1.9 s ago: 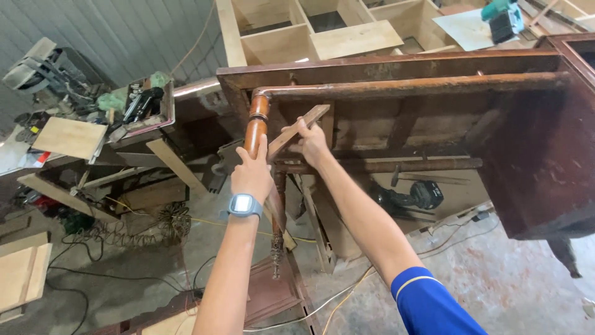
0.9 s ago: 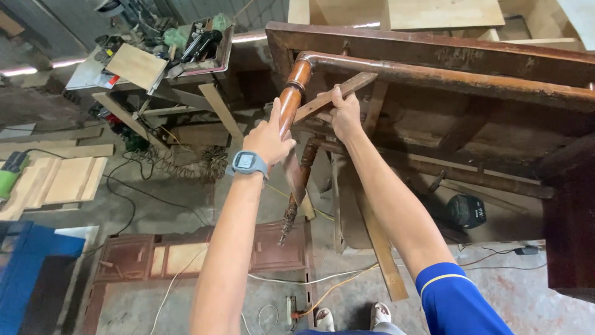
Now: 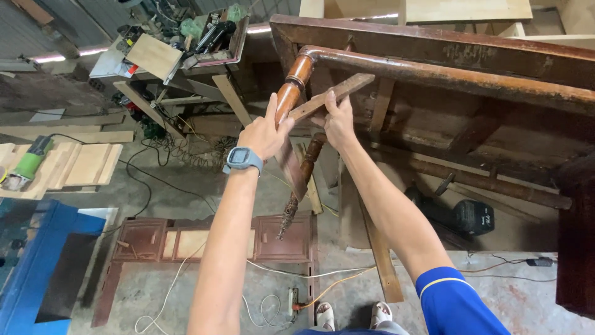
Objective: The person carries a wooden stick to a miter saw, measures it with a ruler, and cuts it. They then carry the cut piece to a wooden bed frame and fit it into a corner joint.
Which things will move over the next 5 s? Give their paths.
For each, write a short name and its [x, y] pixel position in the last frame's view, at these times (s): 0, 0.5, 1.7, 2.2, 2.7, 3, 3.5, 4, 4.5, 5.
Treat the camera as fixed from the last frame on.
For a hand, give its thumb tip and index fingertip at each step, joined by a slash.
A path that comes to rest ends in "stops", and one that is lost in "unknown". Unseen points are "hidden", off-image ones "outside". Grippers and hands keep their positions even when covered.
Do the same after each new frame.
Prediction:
short brown wooden stick: [330, 97] [330, 92] [341, 121] [385, 222] stops
left hand: [292, 118]/[275, 94] [290, 128]/[271, 95] [286, 138]/[297, 108] [307, 209]/[296, 201] [297, 200]/[291, 207] [296, 205]/[292, 209] [297, 201]/[293, 206] [295, 195]/[294, 202] [299, 194]/[295, 205] [301, 189]/[299, 198]
right hand: [331, 89]/[331, 87] [337, 83]/[340, 81] [344, 109]/[343, 106] [369, 221]/[379, 214] [373, 223]/[382, 215] [373, 223]/[382, 215] [374, 220]/[383, 213] stops

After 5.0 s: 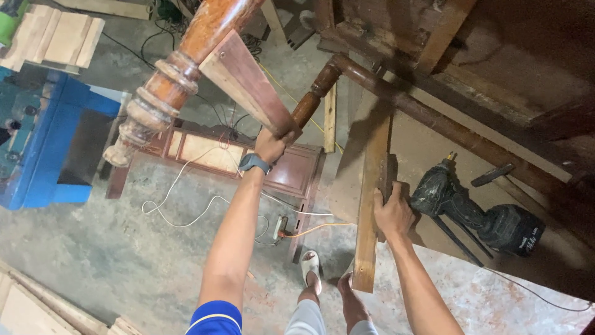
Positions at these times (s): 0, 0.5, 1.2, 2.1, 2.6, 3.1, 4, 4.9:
short brown wooden stick: [389, 195] [390, 195] [392, 182] outside outside outside outside outside
left hand: [294, 130]/[289, 140] [294, 130]/[290, 138] [282, 165]/[287, 153] [275, 183]/[262, 167] [273, 180]/[266, 177] [274, 179]/[267, 172] [273, 179]/[267, 170] [295, 153]/[293, 158]
right hand: [378, 191]/[394, 185] [380, 194]/[395, 186] [384, 179]/[401, 174] outside outside outside outside outside

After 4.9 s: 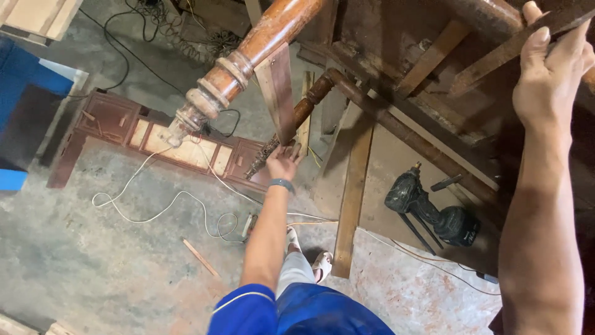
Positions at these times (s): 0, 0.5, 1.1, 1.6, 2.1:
short brown wooden stick: [528, 42] [526, 38] [549, 20] [420, 34] [377, 9]
left hand: [283, 147]/[281, 151] [277, 137]/[286, 138] [270, 144]/[272, 146] [292, 58]/outside [313, 18]/outside
right hand: [545, 29]/outside [542, 30]/outside [543, 17]/[549, 3] [440, 20]/[419, 20] outside/[379, 3]

